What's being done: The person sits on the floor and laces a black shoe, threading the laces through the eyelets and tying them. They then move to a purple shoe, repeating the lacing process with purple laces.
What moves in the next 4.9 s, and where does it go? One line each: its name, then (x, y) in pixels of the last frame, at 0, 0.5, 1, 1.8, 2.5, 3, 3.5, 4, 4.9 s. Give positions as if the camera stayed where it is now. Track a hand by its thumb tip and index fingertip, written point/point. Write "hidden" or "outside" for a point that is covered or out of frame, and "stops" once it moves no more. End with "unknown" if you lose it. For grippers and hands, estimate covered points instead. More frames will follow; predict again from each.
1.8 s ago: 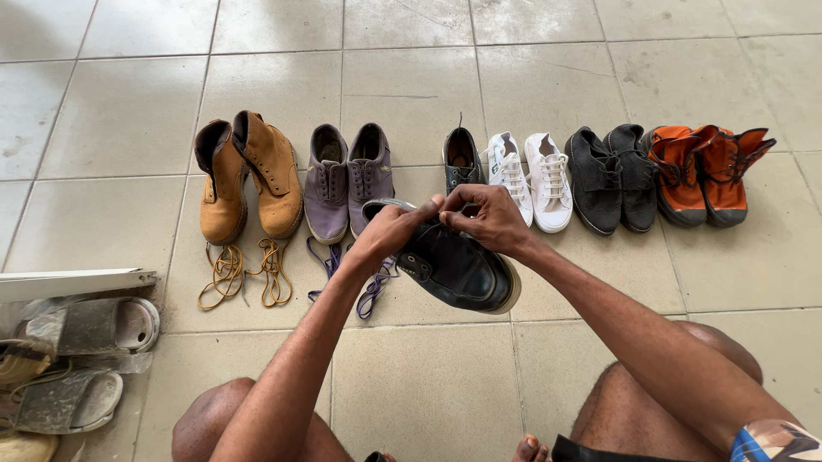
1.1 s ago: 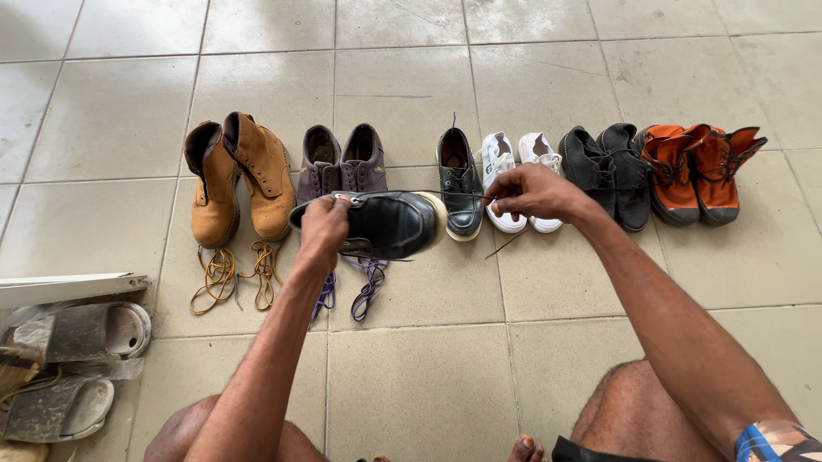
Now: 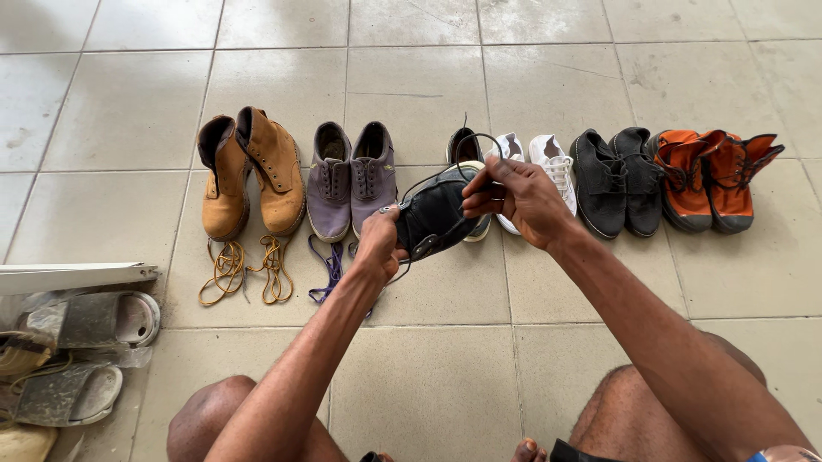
black leather shoe with cream sole: (434, 216) (424, 206) (427, 204) (423, 189) (422, 204) (423, 206) (423, 207) (427, 217) (437, 217)
thin black shoelace: (460, 160) (455, 198) (450, 202) (442, 206) (444, 221) (446, 226) (446, 227) (463, 208) (485, 206)
left hand: (394, 202)/(403, 212) (417, 207)/(398, 211) (420, 208)/(401, 210) (432, 214)/(397, 205) (445, 229)/(410, 212) (450, 235)/(412, 211) (447, 236)/(412, 214) (446, 243)/(411, 221) (449, 245)/(417, 221)
right hand: (488, 167)/(476, 184) (468, 192)/(461, 186) (460, 198)/(454, 192) (452, 215)/(457, 195) (436, 229)/(443, 211) (446, 224)/(452, 219) (443, 224)/(454, 221) (471, 166)/(475, 177) (503, 163)/(494, 169)

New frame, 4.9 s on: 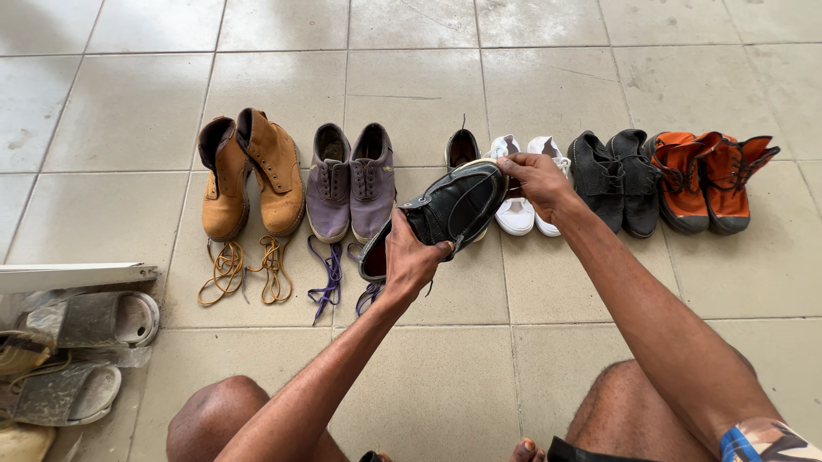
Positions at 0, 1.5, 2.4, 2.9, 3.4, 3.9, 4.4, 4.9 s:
black leather shoe with cream sole: (437, 216) (413, 221) (392, 193) (431, 283) (441, 301) (448, 305) stops
thin black shoelace: (484, 205) (476, 182) (490, 215) (475, 240) (491, 257) stops
left hand: (449, 243)/(417, 219) (432, 239)/(400, 220) (380, 204)/(360, 192) (420, 285)/(405, 275) (429, 301)/(415, 288) (437, 306)/(430, 291) (423, 318)/(422, 326) (429, 312)/(431, 279)
right hand: (502, 162)/(493, 168) (524, 128)/(519, 129) (663, 139)/(649, 147) (498, 161)/(492, 165) (524, 192)/(519, 190) (505, 193)/(501, 194) (521, 181)/(516, 181) (488, 211)/(484, 211)

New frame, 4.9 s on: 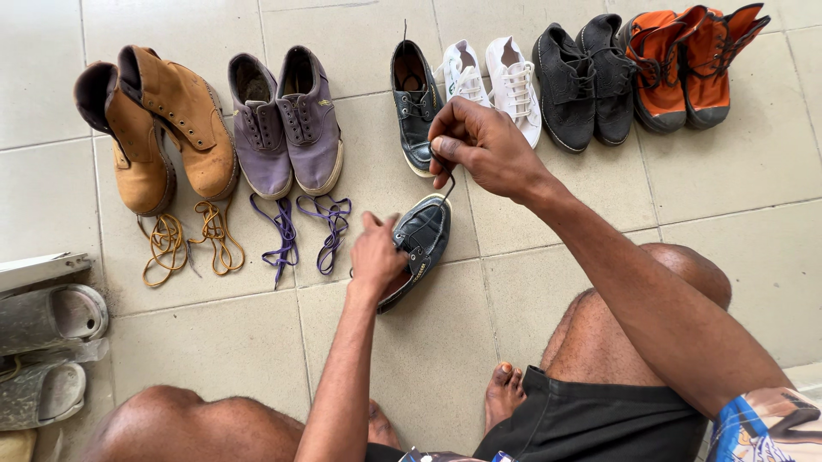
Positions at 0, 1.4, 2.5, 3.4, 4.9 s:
thin black shoelace: (448, 194) (427, 199) (433, 222) (424, 235) (413, 245)
left hand: (394, 255)/(393, 218) (369, 292)/(371, 289) (409, 254)/(403, 252) (411, 249)/(411, 251) (404, 254)/(405, 252)
right hand: (437, 139)/(432, 140) (456, 102)/(448, 103) (450, 115)/(457, 104) (425, 213)/(421, 213) (425, 237)/(409, 233)

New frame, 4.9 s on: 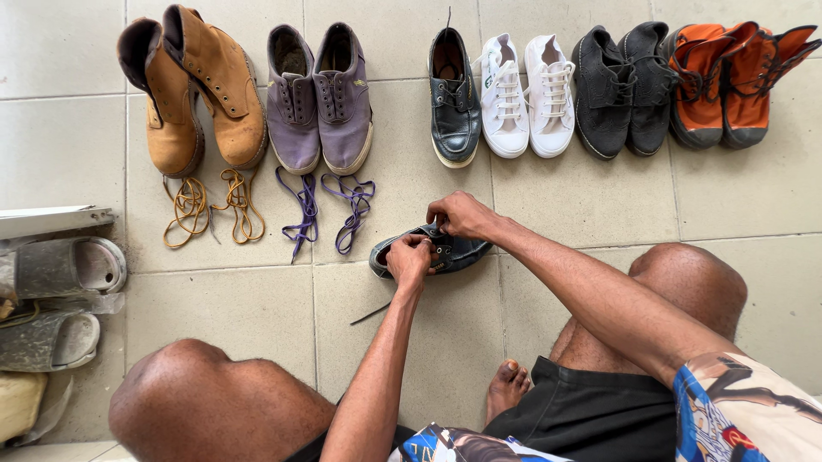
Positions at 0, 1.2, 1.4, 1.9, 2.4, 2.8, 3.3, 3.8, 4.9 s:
black leather shoe with cream sole: (434, 250) (420, 244) (420, 245) (420, 240) (422, 238) (423, 238) (425, 237) stops
thin black shoelace: (434, 232) (381, 238) (401, 238) (401, 238) (423, 233) (429, 221) (433, 201) (440, 228) (434, 236)
left hand: (424, 241)/(425, 239) (227, 226)/(223, 227) (318, 210)/(311, 209) (418, 273)/(411, 265) (400, 221)/(406, 222) (388, 212)/(389, 209) (407, 242)/(412, 235) (425, 250)/(418, 243) (429, 247)/(427, 242)
right hand: (447, 226)/(431, 220) (452, 210)/(440, 204) (446, 210)/(438, 203) (440, 212)/(434, 203) (437, 257)/(424, 241) (462, 224)/(465, 225) (473, 163)/(465, 164) (462, 213)/(463, 207) (439, 242)/(438, 240)

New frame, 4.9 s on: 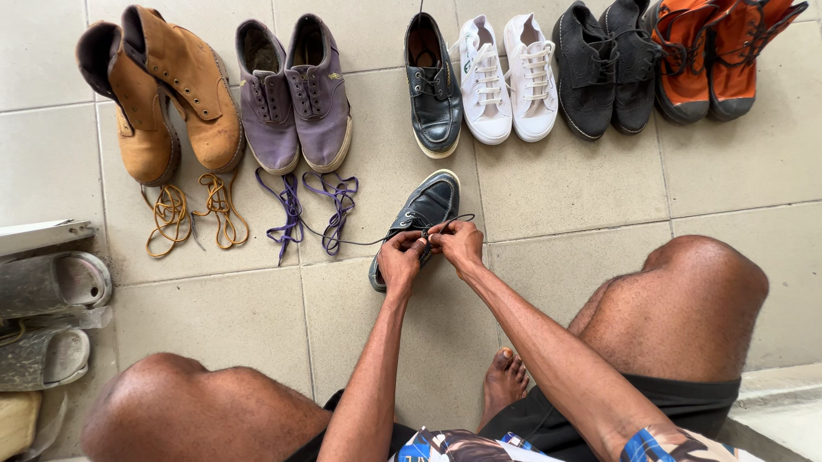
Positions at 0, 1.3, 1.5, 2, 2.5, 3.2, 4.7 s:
thin black shoelace: (425, 232) (410, 226) (407, 231) (423, 228) (418, 231) (402, 224) (420, 226)
left hand: (421, 242)/(419, 237) (368, 203)/(376, 205) (364, 194)/(371, 198) (423, 262)/(426, 264) (434, 291)/(438, 295) (370, 247)/(374, 222) (423, 246)/(413, 229)
right hand: (432, 236)/(430, 234) (442, 229)/(443, 226) (437, 241)/(437, 231) (435, 238)/(442, 236) (429, 238)/(436, 221) (414, 235)/(417, 236) (432, 206)/(419, 221)

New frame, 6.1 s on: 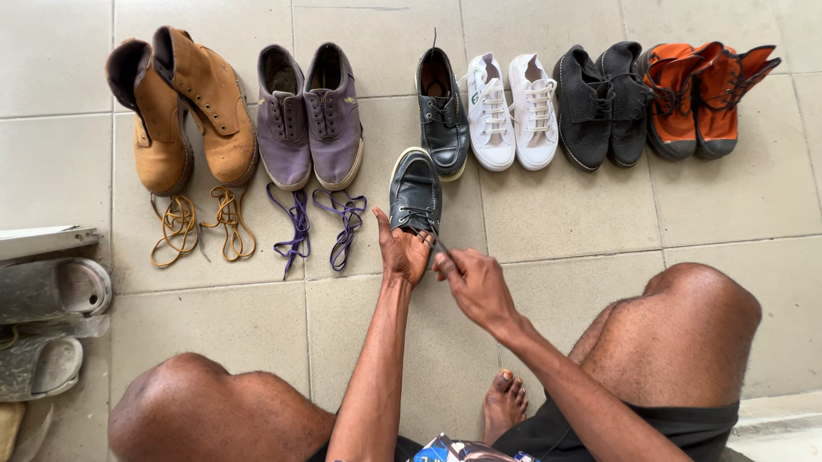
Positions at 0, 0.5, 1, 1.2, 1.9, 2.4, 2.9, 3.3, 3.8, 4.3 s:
black leather shoe with cream sole: (415, 212) (416, 222) (420, 223) (419, 222) (417, 219) (417, 217) (415, 214) (419, 216) (416, 172) (419, 133)
thin black shoelace: (428, 231) (420, 235) (422, 230) (419, 231) (417, 227) (415, 225) (414, 219) (415, 223) (425, 168) (419, 123)
left hand: (373, 212)/(411, 207) (398, 215)/(406, 232) (406, 217)/(413, 233) (402, 215)/(412, 230) (399, 211)/(404, 228) (398, 213)/(408, 222) (399, 212)/(406, 221) (399, 204)/(402, 222) (426, 152)/(404, 149) (386, 106)/(373, 87)
right hand: (437, 259)/(438, 272) (423, 265)/(427, 282) (408, 273)/(410, 272) (418, 282)/(406, 261) (438, 263)/(436, 259) (411, 272)/(417, 270) (437, 287)/(423, 282) (480, 173)/(477, 167) (462, 200)/(455, 207) (440, 188)/(436, 186)

